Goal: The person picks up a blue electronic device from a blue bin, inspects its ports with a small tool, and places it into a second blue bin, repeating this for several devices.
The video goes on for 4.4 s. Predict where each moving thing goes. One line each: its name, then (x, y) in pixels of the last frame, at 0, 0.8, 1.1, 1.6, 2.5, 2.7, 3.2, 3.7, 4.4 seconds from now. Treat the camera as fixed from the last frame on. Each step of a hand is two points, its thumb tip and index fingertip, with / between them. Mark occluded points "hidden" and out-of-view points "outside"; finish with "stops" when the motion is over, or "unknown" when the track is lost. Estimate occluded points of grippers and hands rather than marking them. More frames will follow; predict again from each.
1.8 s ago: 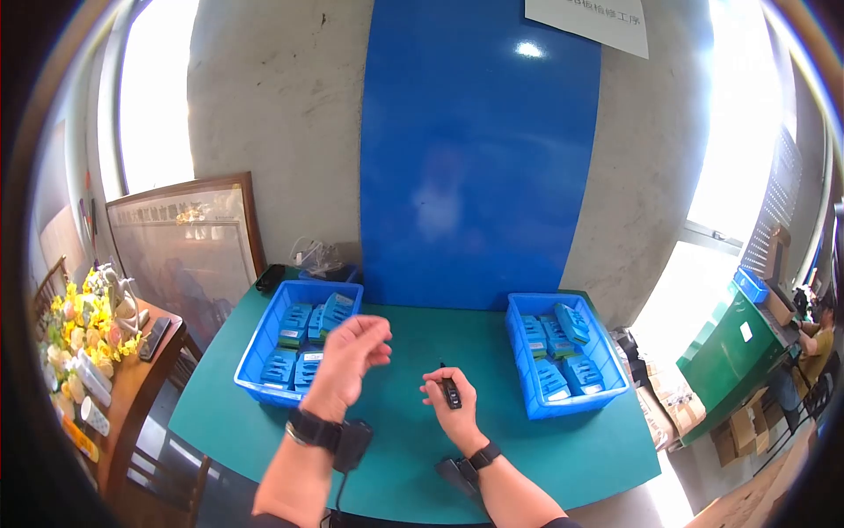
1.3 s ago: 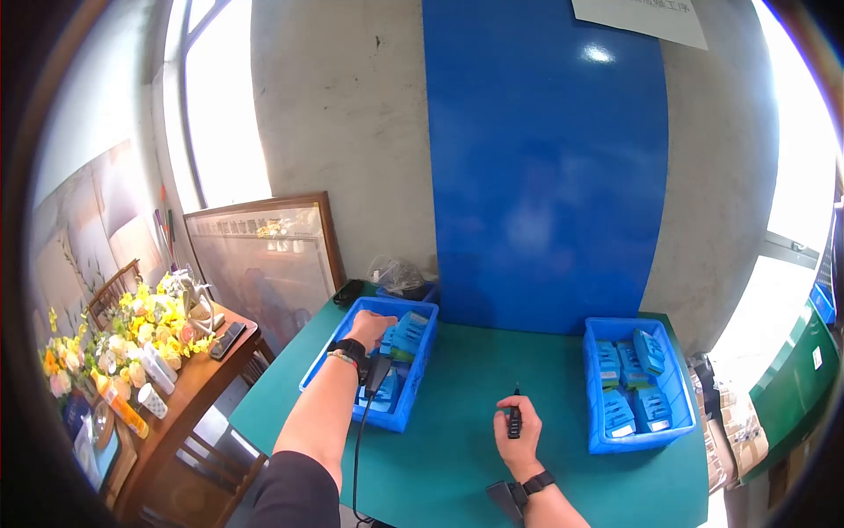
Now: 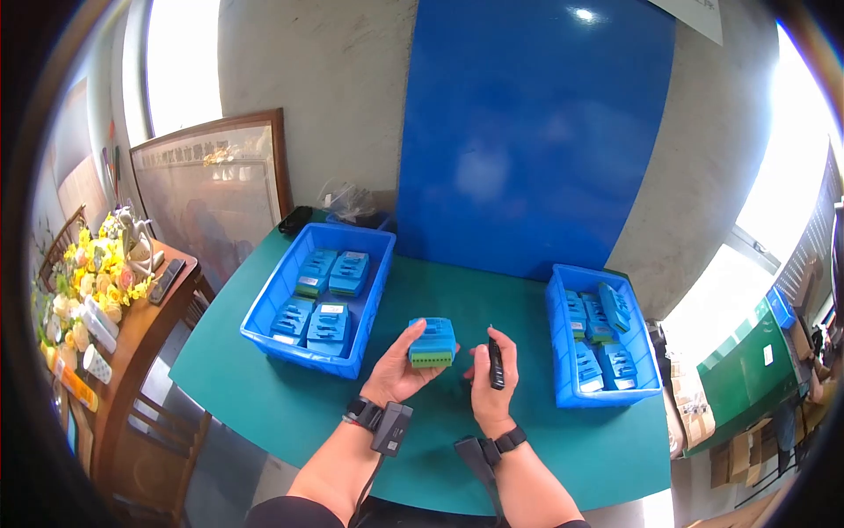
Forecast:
black tester screwdriver: (494, 362) (442, 410) (452, 408) (465, 405) (479, 406) (498, 399) (503, 366) (496, 370) (488, 399)
blue module with green terminals: (431, 342) (426, 339) (427, 339) (425, 339) (420, 337) (425, 340) (457, 344) (448, 340) (444, 334)
left hand: (420, 322)/(436, 325) (411, 316)/(424, 321) (410, 317)/(425, 322) (409, 316)/(424, 321) (389, 309)/(427, 313) (399, 316)/(430, 315) (439, 332)/(450, 325) (424, 318)/(465, 329) (426, 330)/(429, 316)
right hand: (482, 350)/(489, 333) (427, 402)/(436, 390) (433, 396)/(444, 388) (445, 388)/(448, 385) (466, 381)/(460, 386) (496, 379)/(479, 389) (474, 356)/(487, 348) (469, 360)/(486, 346) (477, 385)/(485, 376)

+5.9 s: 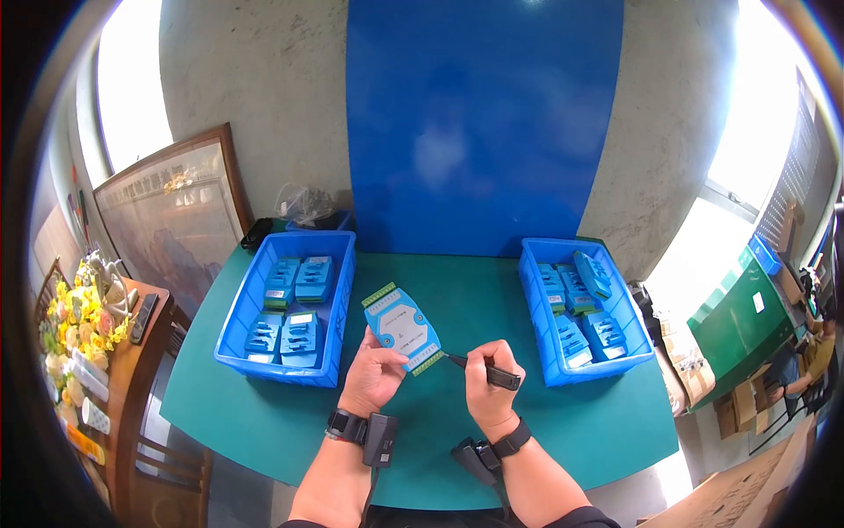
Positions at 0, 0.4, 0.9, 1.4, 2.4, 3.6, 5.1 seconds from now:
black tester screwdriver: (488, 372) (488, 357) (457, 375) (453, 375) (472, 375) (604, 305) (473, 353)
blue module with green terminals: (402, 327) (407, 333) (426, 353) (429, 356) (423, 349) (544, 286) (556, 272)
left hand: (402, 361)/(395, 311) (406, 361)/(401, 314) (423, 352)/(427, 324) (426, 357)/(432, 326) (421, 367)/(422, 325) (405, 331)/(419, 323) (349, 293)/(354, 290)
right hand: (473, 351)/(475, 359) (460, 349)/(477, 342) (438, 373)/(444, 363) (440, 378)/(441, 373) (462, 378)/(467, 367) (579, 294)/(592, 295) (461, 357)/(464, 349)

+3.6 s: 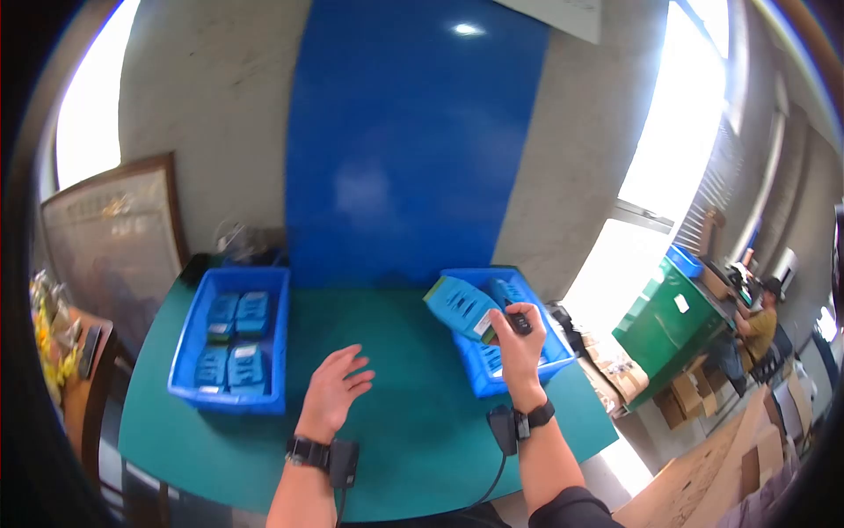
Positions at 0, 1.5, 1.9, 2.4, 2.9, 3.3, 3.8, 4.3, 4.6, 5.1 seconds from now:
black tester screwdriver: (517, 318) (406, 372) (401, 372) (400, 371) (398, 372) (411, 365) (418, 362) (396, 408) (393, 405) (384, 419)
blue module with green terminals: (245, 368) (245, 368) (245, 368) (247, 367) (275, 311) (378, 374) (356, 367) (339, 361) stops
left hand: (345, 355)/(356, 348) (297, 320)/(300, 319) (251, 366)/(242, 353) (244, 373)/(242, 359) (263, 312)/(257, 308) (367, 372)/(365, 366) (339, 352)/(353, 354) (317, 346)/(330, 348) stops
right hand: (494, 311)/(506, 311) (396, 376)/(398, 368) (391, 375)/(393, 366) (390, 375)/(393, 365) (386, 375)/(391, 367) (388, 375)/(403, 363) (388, 377)/(409, 354) (382, 413)/(386, 397) (379, 408)/(380, 395) (371, 425)/(371, 410)

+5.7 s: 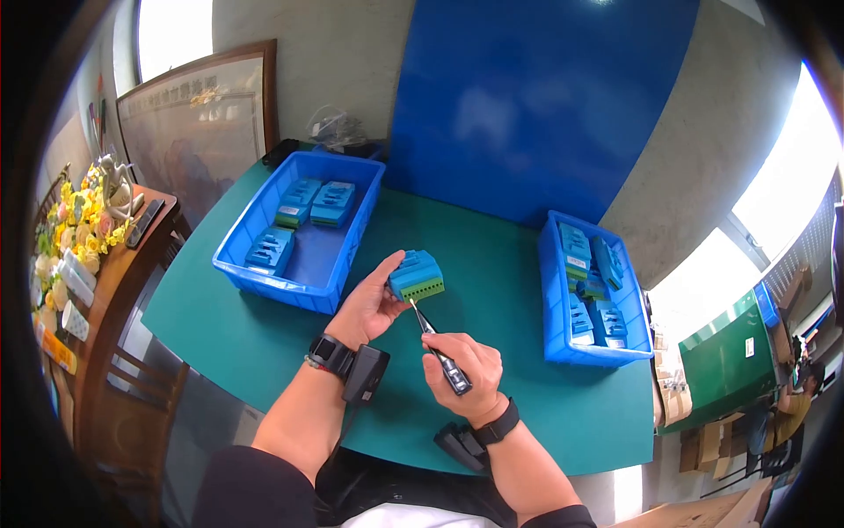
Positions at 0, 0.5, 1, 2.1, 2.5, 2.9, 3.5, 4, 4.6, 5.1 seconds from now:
black tester screwdriver: (440, 352) (472, 342) (490, 330) (481, 339) (496, 295) (506, 297) (671, 275) hidden hidden hidden
blue module with green terminals: (415, 276) (417, 276) (433, 272) (444, 289) (453, 299) (460, 288) (629, 279) (586, 308) stops
left hand: (399, 253)/(408, 260) (399, 253)/(409, 259) (426, 272)/(428, 253) (432, 310)/(445, 274) (432, 319)/(451, 281) (442, 305)/(439, 253) (442, 285)/(445, 275) unknown
right hand: (426, 352)/(429, 339) (458, 336)/(461, 325) (481, 330)/(491, 311) (478, 336)/(481, 323) (459, 314)/(482, 290) (471, 318)/(486, 300) (661, 270)/(667, 254) (657, 267)/(654, 254) outside outside

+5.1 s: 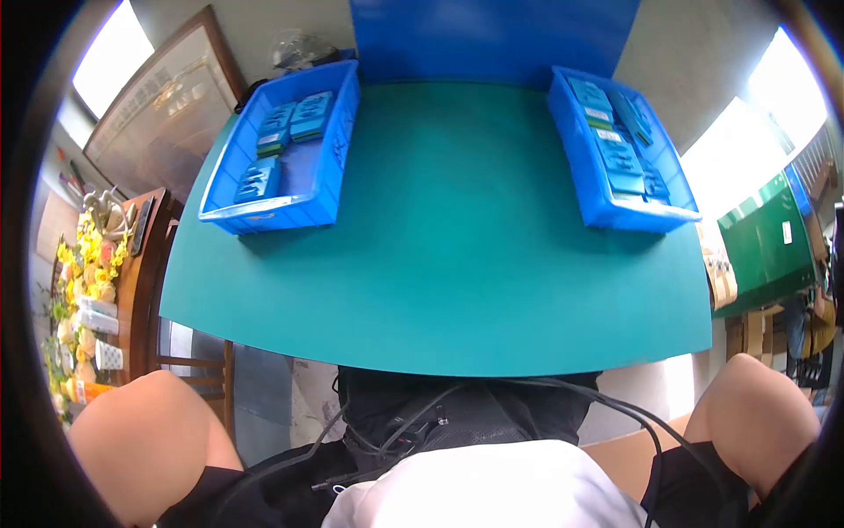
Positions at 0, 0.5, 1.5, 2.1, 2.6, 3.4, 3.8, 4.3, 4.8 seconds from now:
black tester screwdriver: hidden (567, 147) (530, 180) (498, 201) (510, 214) (546, 218) (498, 227) (540, 217) (534, 188)
blue module with green terminals: (259, 181) (259, 181) (411, 108) (431, 149) (419, 143) (435, 138) (430, 144) (426, 145) (464, 179)
right hand: outside (521, 159)/(548, 121) (510, 186)/(523, 150) (477, 207)/(484, 173) (488, 212)/(494, 194) (526, 207)/(521, 200) (479, 227)/(479, 213) (517, 215)/(522, 195) (507, 193)/(530, 168)

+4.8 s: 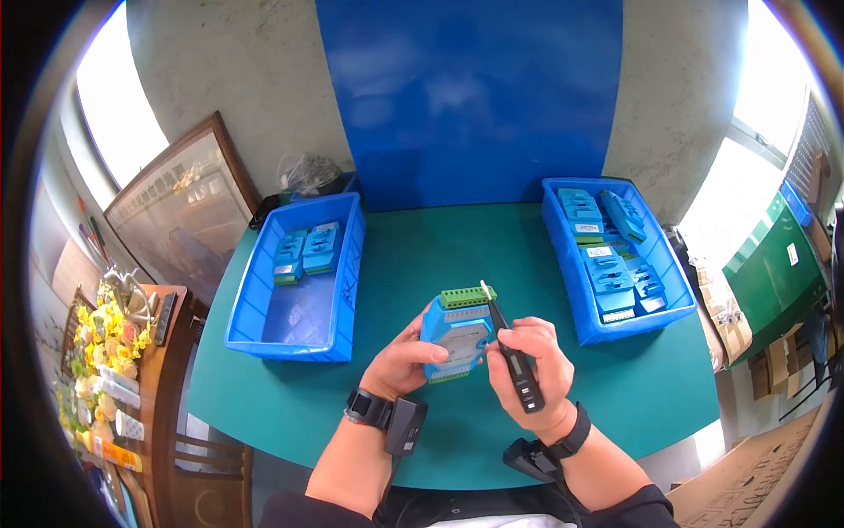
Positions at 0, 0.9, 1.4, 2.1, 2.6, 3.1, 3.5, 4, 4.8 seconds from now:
black tester screwdriver: (512, 351) (553, 350) (547, 339) (499, 339) (519, 315) (513, 341) (473, 365) (500, 363) (503, 369)
blue module with green terminals: (456, 334) (449, 325) (460, 331) (449, 312) (445, 302) (447, 307) (453, 307) (447, 307) (433, 301)
left hand: (443, 357)/(468, 301) (445, 366)/(456, 287) (463, 358)/(472, 302) (427, 292)/(450, 285) (420, 287)/(439, 279) (423, 288)/(442, 284) (422, 286)/(443, 287) (414, 284)/(434, 285) (389, 288)/(413, 283)
right hand: (490, 354)/(505, 339) (536, 343)/(542, 333) (530, 324)/(528, 321) (456, 357)/(479, 327) (500, 313)/(507, 289) (497, 333)/(494, 319) (464, 364)/(455, 348) (485, 356)/(476, 345) (487, 364)/(480, 354)

